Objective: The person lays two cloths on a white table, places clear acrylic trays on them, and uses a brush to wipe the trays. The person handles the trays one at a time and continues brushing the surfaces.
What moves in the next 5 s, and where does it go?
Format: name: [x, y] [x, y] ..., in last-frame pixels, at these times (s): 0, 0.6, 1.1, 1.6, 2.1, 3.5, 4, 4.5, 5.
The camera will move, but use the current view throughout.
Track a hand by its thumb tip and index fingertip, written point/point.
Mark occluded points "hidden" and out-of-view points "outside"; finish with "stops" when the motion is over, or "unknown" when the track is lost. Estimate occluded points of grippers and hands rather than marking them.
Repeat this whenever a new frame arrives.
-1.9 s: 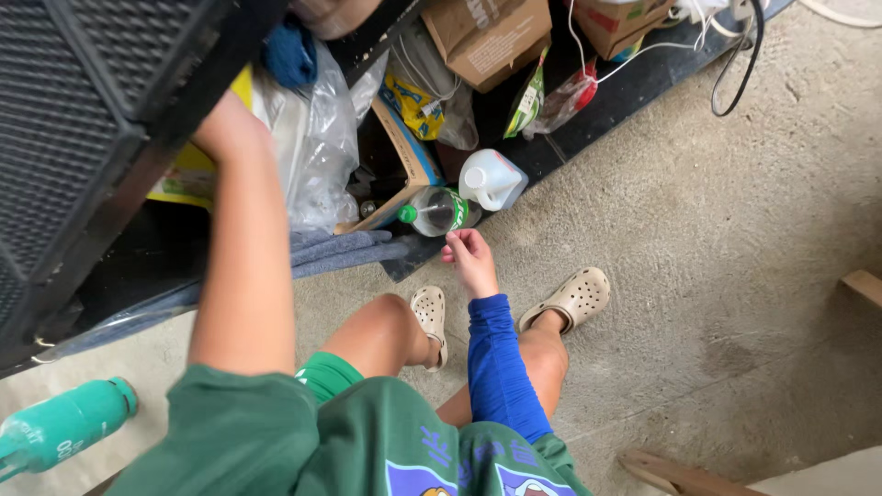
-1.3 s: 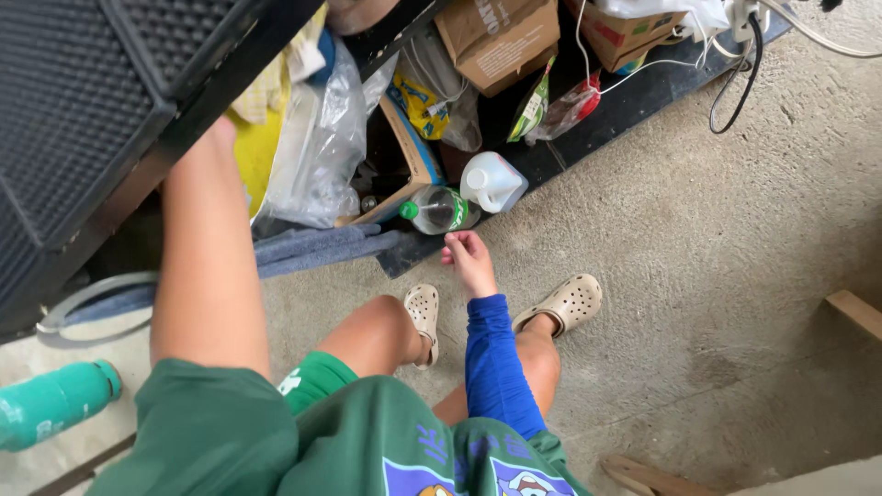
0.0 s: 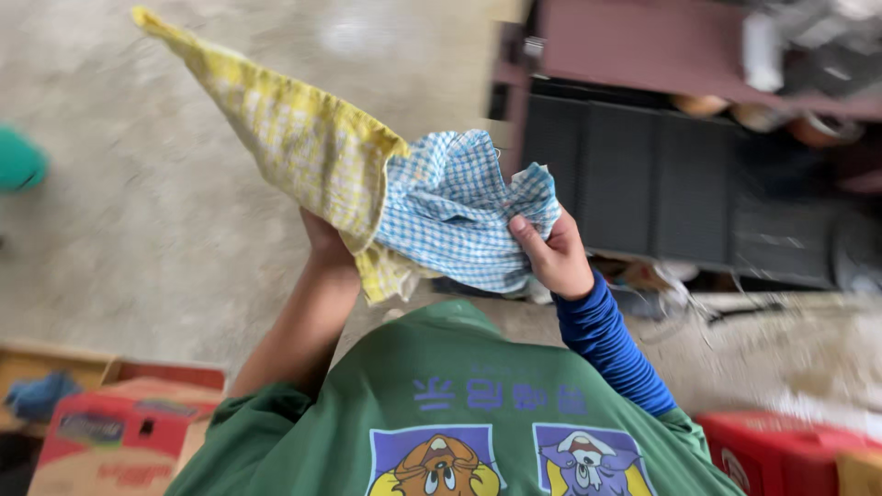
yellow checked cloth: [310, 152] [90, 209] [41, 65] outside outside outside outside outside outside
blue checked cloth: [462, 214] [173, 88] outside outside outside outside outside outside outside
left hand: [312, 163]/[358, 142] [33, 221]/[45, 194] outside outside outside outside outside outside outside
right hand: [518, 220]/[512, 199] [234, 1]/outside outside outside outside outside outside outside outside

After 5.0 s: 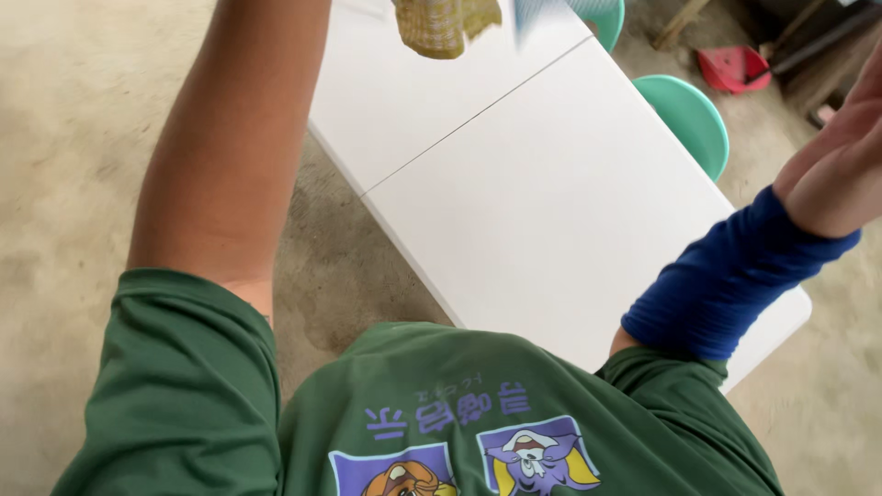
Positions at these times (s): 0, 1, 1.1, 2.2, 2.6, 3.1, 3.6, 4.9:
yellow checked cloth: [441, 25] [310, 122] [307, 124] [316, 106] [316, 106] [316, 106] [323, 99] [414, 80]
blue checked cloth: [544, 14] [421, 76] [418, 76] [448, 97] [451, 85] [464, 23] outside outside
left hand: [353, 55]/[351, 61] [344, 65]/[340, 59] [355, 64]/[353, 56] [402, 71]/[413, 59] [470, 33]/[459, 46] [487, 9]/outside [310, 44]/[296, 29] outside
right hand: [857, 98]/[870, 49] [423, 97]/[436, 100] [425, 77]/[433, 79] [449, 84]/[486, 78] [443, 92]/[480, 86] [379, 146]/[413, 133] [366, 120]/[392, 109] [430, 227]/[425, 226]

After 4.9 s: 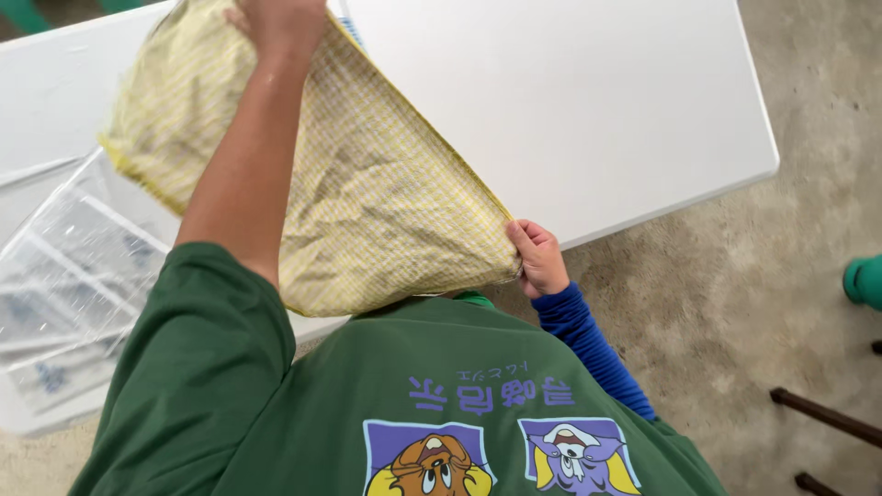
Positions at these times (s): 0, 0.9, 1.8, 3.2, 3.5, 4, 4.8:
yellow checked cloth: [331, 186] [542, 87] [491, 127] stops
left hand: outside outside [369, 186]/[331, 158] [299, 91]/[256, 58] [423, 291]/[396, 250] [421, 304]/[381, 261] [266, 315]/[209, 323]
right hand: [514, 227]/[506, 231] [615, 204]/[615, 176] [462, 200]/[459, 163] [479, 45]/outside [477, 254]/[484, 197] [523, 259]/[540, 198] [369, 247]/[357, 202]

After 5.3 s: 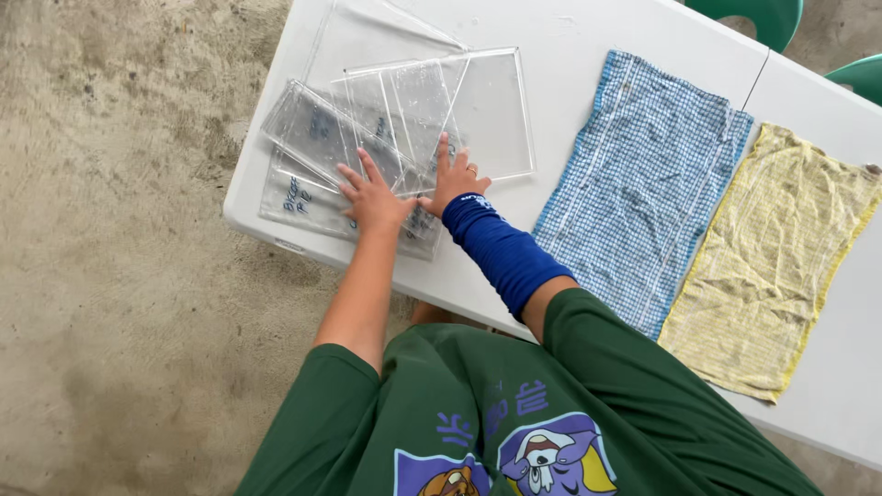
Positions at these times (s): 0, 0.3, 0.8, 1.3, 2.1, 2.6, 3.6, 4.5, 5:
clear acrylic tray with dividers: [438, 121] [436, 120] [624, 169] [770, 224] [788, 223] stops
plain clear acrylic tray: hidden hidden [419, 122] [419, 122] [419, 122] [419, 122] [480, 102] stops
left hand: [419, 198]/[357, 146] [413, 196]/[341, 144] [557, 212]/[555, 128] [648, 275]/[715, 247] [731, 259]/[805, 217] [552, 264]/[534, 214] [454, 189]/[448, 182] [754, 327]/[743, 319] [663, 274]/[690, 255]
right hand: [420, 200]/[448, 132] [417, 198]/[458, 129] [650, 285]/[727, 244] [827, 238]/[861, 177] [833, 317]/outside [714, 232]/[722, 213] [539, 145]/[536, 150] [604, 159]/[610, 160] [798, 52]/[778, 58]

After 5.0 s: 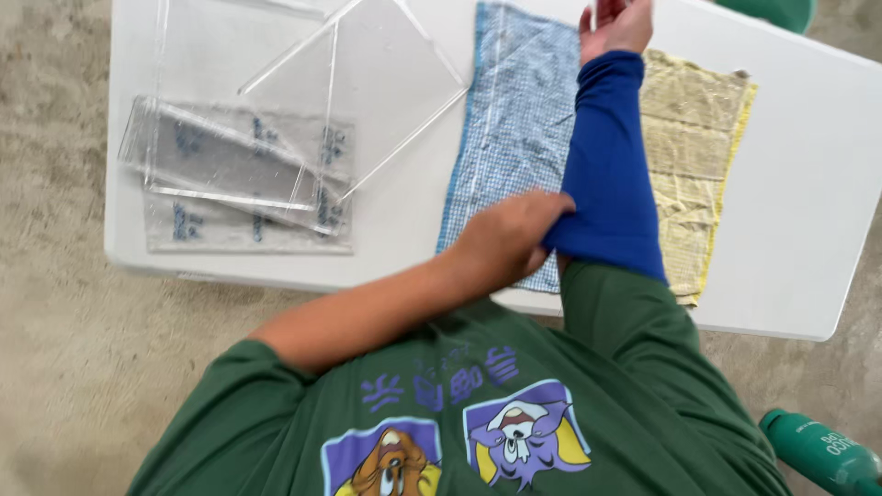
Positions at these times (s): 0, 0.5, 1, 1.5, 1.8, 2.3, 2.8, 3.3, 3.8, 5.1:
plain clear acrylic tray: [353, 90] [353, 90] [353, 93] [554, 91] [547, 83] [517, 130] [521, 122] stops
rimmed clear acrylic tray: [241, 99] [241, 99] [241, 99] [250, 91] [243, 83] [256, 82] [480, 101] [609, 131] [540, 123] [589, 128]
left hand: [540, 243]/[557, 221] [505, 349]/[488, 334] [177, 183]/[160, 200] [192, 185]/[187, 191] [182, 174]/[171, 180] [180, 118]/[153, 114] [384, 182]/[372, 170] [524, 179]/[519, 166] [430, 179]/[416, 173] [264, 211]/[292, 138]
right hand: outside outside [400, 144]/[401, 147] [616, 107]/[610, 111] [521, 124]/[534, 121] [429, 127]/[433, 137] [533, 170]/[533, 161] [634, 192]/[643, 185] [581, 159]/[600, 146] [650, 202]/[635, 201]

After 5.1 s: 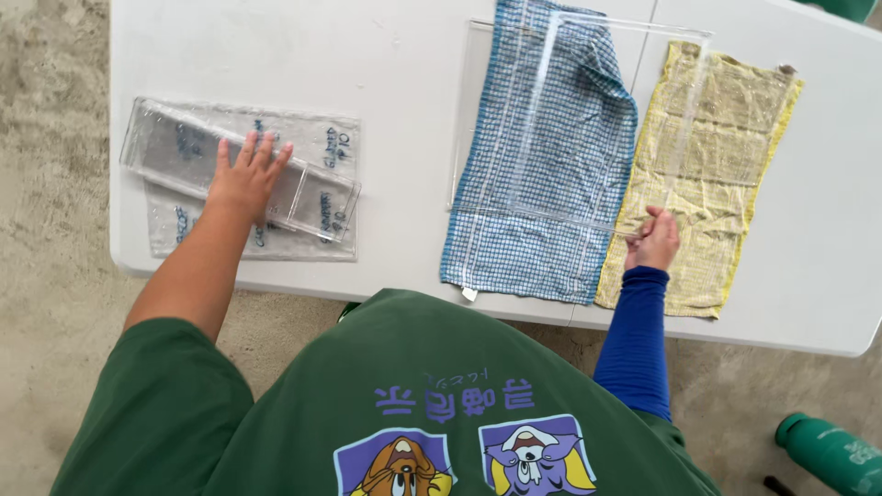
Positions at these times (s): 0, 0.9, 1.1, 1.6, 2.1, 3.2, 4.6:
plain clear acrylic tray: [535, 124] [535, 124] [535, 124] [535, 124] [535, 124] [518, 71] [529, 108]
rimmed clear acrylic tray: [606, 127] [529, 84] [557, 99] [590, 112] [592, 110] [621, 107] [602, 119]
left hand: [262, 214]/[289, 140] [461, 120]/[456, 94] [487, 121]/[483, 96] [524, 129]/[521, 108] [503, 121]/[488, 104] [475, 78]/[460, 70] [428, 148]/[422, 140]
right hand: [669, 211]/[653, 209] [603, 103]/[621, 86] [639, 76]/[644, 85] [647, 128]/[647, 135] [628, 131]/[644, 128] [540, 168]/[548, 173] [568, 137]/[588, 115]

